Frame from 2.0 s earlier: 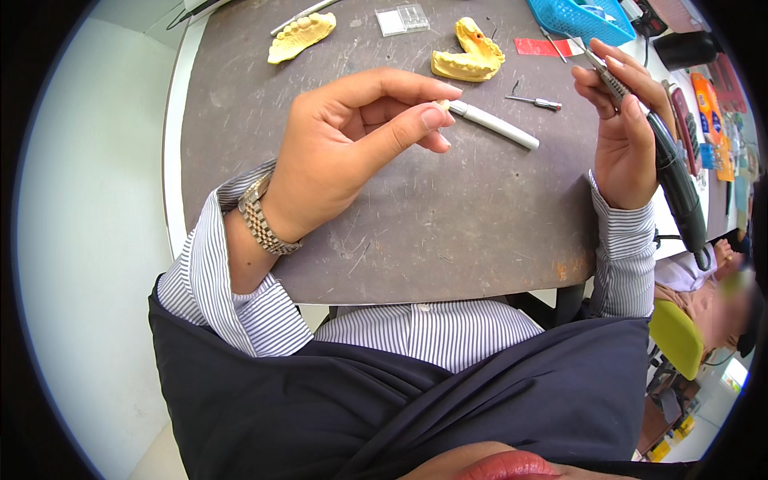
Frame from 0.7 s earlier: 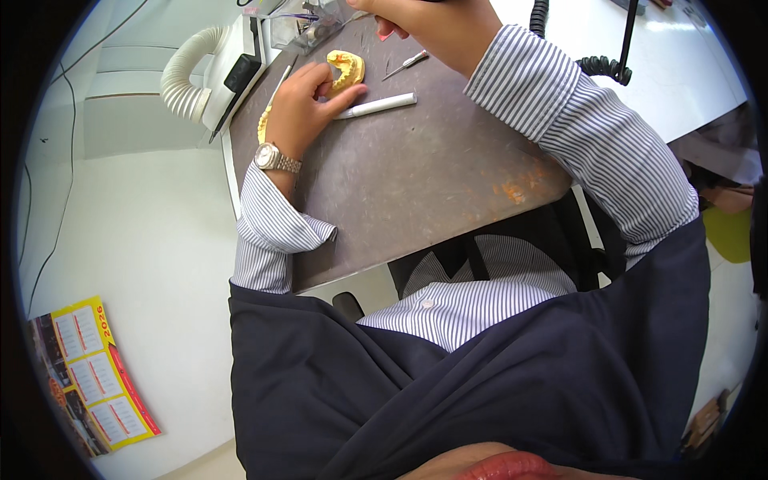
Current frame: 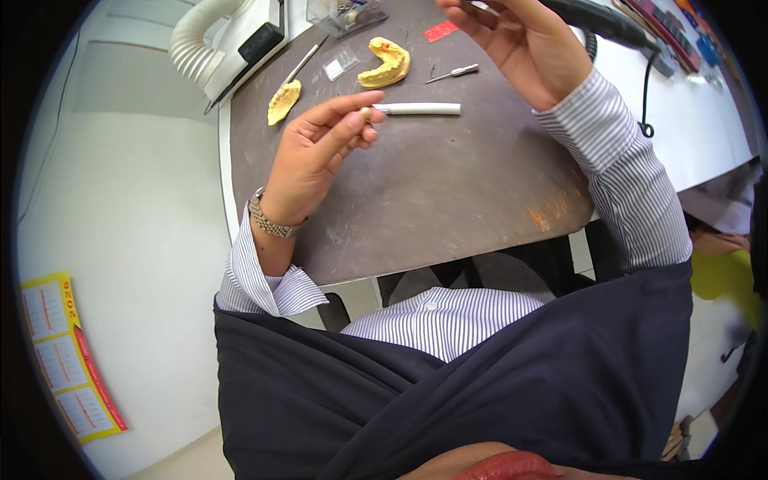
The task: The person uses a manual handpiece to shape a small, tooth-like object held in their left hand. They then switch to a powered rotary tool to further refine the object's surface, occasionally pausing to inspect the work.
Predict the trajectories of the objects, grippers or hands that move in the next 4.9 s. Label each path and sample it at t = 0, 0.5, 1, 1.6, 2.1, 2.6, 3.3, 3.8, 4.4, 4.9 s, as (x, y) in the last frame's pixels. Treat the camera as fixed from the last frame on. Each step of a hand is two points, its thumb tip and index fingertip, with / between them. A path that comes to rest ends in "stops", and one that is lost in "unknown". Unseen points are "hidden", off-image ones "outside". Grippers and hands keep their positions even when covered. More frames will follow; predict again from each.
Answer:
black and silver rotary handpiece: (588, 17) (472, 112) (429, 116) (444, 72) (489, 35) outside (399, 175) (340, 172) outside outside
small ivory tooth crown: (366, 114) (375, 152) (364, 150) (355, 143) (366, 132) hidden hidden hidden (337, 123) (343, 113)
thin metal bur: hidden (390, 131) (384, 122) (400, 105) (447, 106) (497, 95) (298, 130) (266, 80) hidden hidden
left hand: (353, 124)/(372, 101) (365, 161)/(374, 139) (348, 168)/(357, 139) (344, 161)/(347, 132) (362, 149)/(360, 128) (350, 126)/(344, 106) (328, 139)/(413, 120) (304, 125)/(361, 132) (333, 126)/(327, 103) (352, 120)/(348, 115)
right hand: outside (419, 137)/(423, 105) (401, 144)/(404, 106) (413, 79)/(427, 79) (451, 47)/(475, 61) outside/(492, 8) (388, 177)/(359, 134) (500, 230)/(470, 209) (613, 44)/(620, 17) unknown

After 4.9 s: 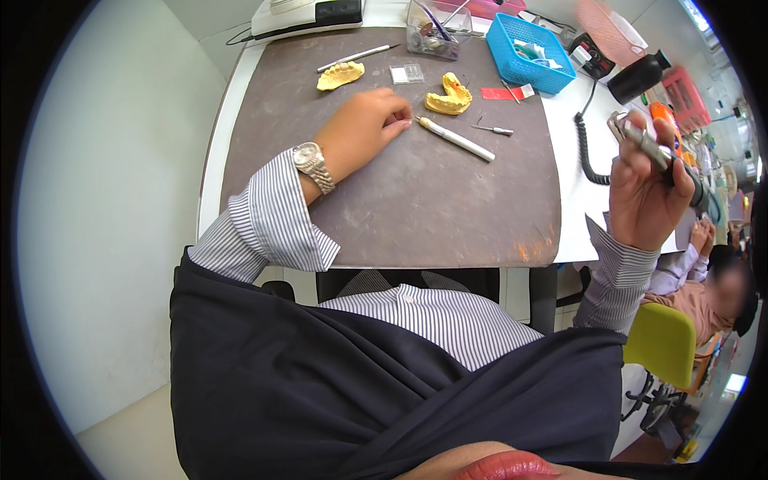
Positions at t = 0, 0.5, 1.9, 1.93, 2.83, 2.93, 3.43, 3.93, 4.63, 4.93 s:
black and silver rotary handpiece: (662, 160) (601, 115) (552, 144) (552, 144) (540, 167) (542, 166) (546, 159) (554, 179) (546, 166) (539, 166)
small ivory tooth crown: (428, 121) (455, 118) (459, 136) (459, 136) (456, 142) (456, 142) (460, 155) (464, 169) (460, 159) (458, 157)
thin metal bur: hidden hidden (490, 139) (490, 139) (472, 144) (471, 144) (477, 146) (480, 171) (472, 159) (467, 155)
left hand: (407, 126)/(403, 120) (446, 109)/(469, 115) (445, 132)/(462, 124) (445, 132)/(462, 124) (446, 141)/(458, 130) (446, 141)/(457, 131) (446, 136)/(458, 144) (453, 148)/(462, 169) (450, 144)/(453, 154) (448, 144)/(452, 153)
right hand: (680, 159)/(654, 122) (609, 120)/(585, 81) (506, 156)/(523, 140) (505, 156)/(522, 140) (492, 162)/(494, 145) (493, 161)/(495, 144) (494, 160)/(505, 146) (499, 184)/(512, 170) (490, 174)/(502, 160) (483, 169)/(490, 155)

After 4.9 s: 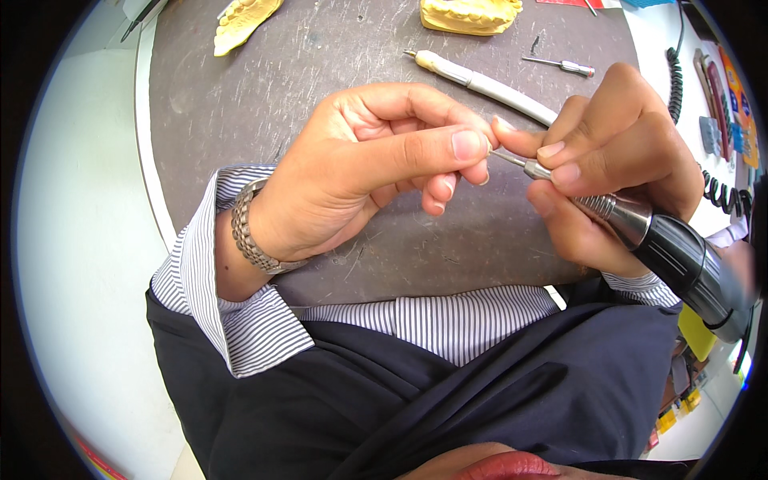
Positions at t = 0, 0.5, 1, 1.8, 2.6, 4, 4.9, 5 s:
black and silver rotary handpiece: (652, 235) (644, 228) (648, 230) (647, 235) (666, 199) (633, 210) (642, 210) (650, 202)
small ivory tooth crown: (487, 146) (484, 146) (488, 147) (489, 144) (480, 113) (478, 130) (471, 137) (466, 128)
thin metal bur: (508, 157) (505, 154) (508, 158) (509, 159) (531, 117) (497, 142) (497, 148) (505, 136)
left hand: (463, 128)/(474, 139) (460, 125)/(474, 138) (464, 125)/(481, 134) (463, 124)/(482, 131) (461, 104)/(492, 90) (456, 106)/(480, 112) (449, 106)/(472, 123) (444, 100)/(473, 109)
right hand: (538, 180)/(561, 185) (540, 177)/(557, 175) (537, 178)/(566, 189) (547, 179)/(572, 181) (567, 153)/(600, 143) (528, 166)/(547, 172) (530, 173)/(560, 175) (541, 168)/(572, 166)

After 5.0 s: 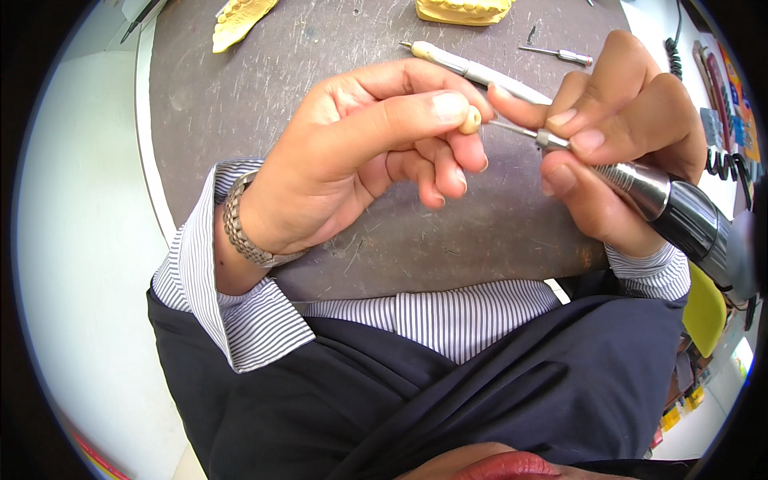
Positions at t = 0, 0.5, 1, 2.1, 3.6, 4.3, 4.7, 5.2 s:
black and silver rotary handpiece: (667, 203) (679, 199) (677, 211) (661, 212) (656, 211) (679, 210) (674, 220) (685, 222)
small ivory tooth crown: (469, 120) (482, 101) (484, 107) (483, 115) (473, 117) (476, 110) (481, 118) (482, 104)
thin metal bur: (514, 128) (536, 103) (529, 120) (512, 124) (504, 129) (533, 106) (530, 115) (546, 117)
left hand: (446, 89)/(476, 100) (459, 98)/(491, 80) (454, 95)/(491, 82) (457, 103)/(486, 99) (447, 75)/(481, 111) (444, 88)/(487, 89) (450, 104)/(490, 84) (453, 102)/(489, 71)
right hand: (552, 163)/(588, 162) (572, 146)/(611, 141) (560, 164)/(602, 156) (543, 160)/(576, 167) (537, 158)/(564, 161) (574, 150)/(609, 142) (566, 155)/(597, 149) (577, 162)/(621, 158)

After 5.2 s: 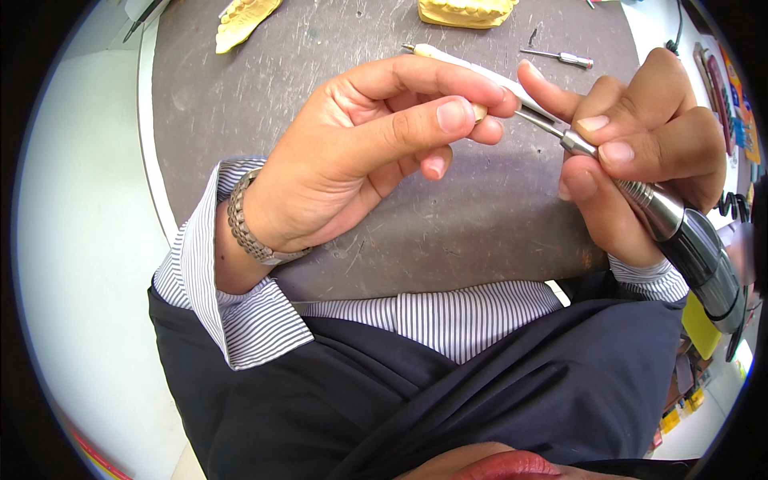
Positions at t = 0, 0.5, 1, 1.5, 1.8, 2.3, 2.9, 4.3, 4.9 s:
black and silver rotary handpiece: (676, 226) (683, 212) (670, 70) (657, 80) (671, 79) (708, 87) (655, 189) (637, 119) (545, 159)
small ivory tooth crown: (478, 112) (468, 106) hidden hidden hidden hidden hidden (378, 57) (378, 57)
thin metal bur: (539, 124) (574, 106) outside (554, 13) (560, 12) (554, 12) (533, 191) (688, 34) (635, 14)
left hand: (449, 109)/(485, 79) (451, 115)/(478, 68) (443, 109)/(468, 92) (452, 394)/(484, 390) (442, 417)/(478, 422) (375, 70)/(382, 53) (636, 92)/(730, 122) (614, 184)/(595, 168) (560, 209)/(527, 218)
right hand: (570, 168)/(610, 164) (597, 142)/(632, 131) outside/(608, 16) (591, 9)/(600, 33) (605, 8)/(610, 35) (658, 16)/(663, 24) (703, 199)/(640, 211) unknown

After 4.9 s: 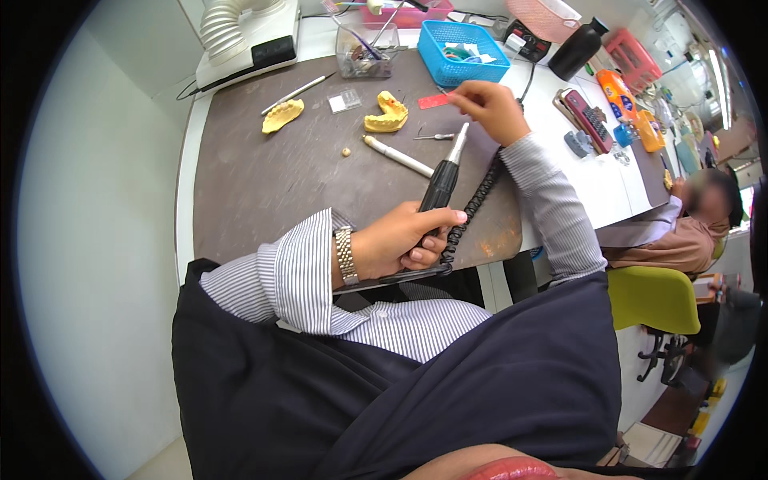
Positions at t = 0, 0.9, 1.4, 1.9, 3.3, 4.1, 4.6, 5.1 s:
black and silver rotary handpiece: (440, 190) (431, 194) (428, 183) (421, 179) (444, 198) (433, 178) (433, 177) (428, 171)
thin metal bur: (496, 94) (437, 112) stops
cone-tipped polishing bur: (444, 92) (443, 95) (445, 102) (447, 113) (498, 115) (455, 116) (453, 118) (448, 105)
left hand: (459, 217)/(441, 232) (449, 212)/(444, 219) (428, 184)/(439, 210) (419, 177)/(428, 208) (445, 203)/(449, 231) (425, 166)/(454, 206) (425, 166)/(448, 203) (441, 177)/(442, 203)
right hand: (454, 99)/(455, 99) (452, 103)/(454, 99) (462, 82)/(465, 80) (462, 83)/(456, 72) (506, 122)/(506, 96) (463, 112)/(463, 110) (462, 111)/(455, 110) (442, 130)/(451, 161)

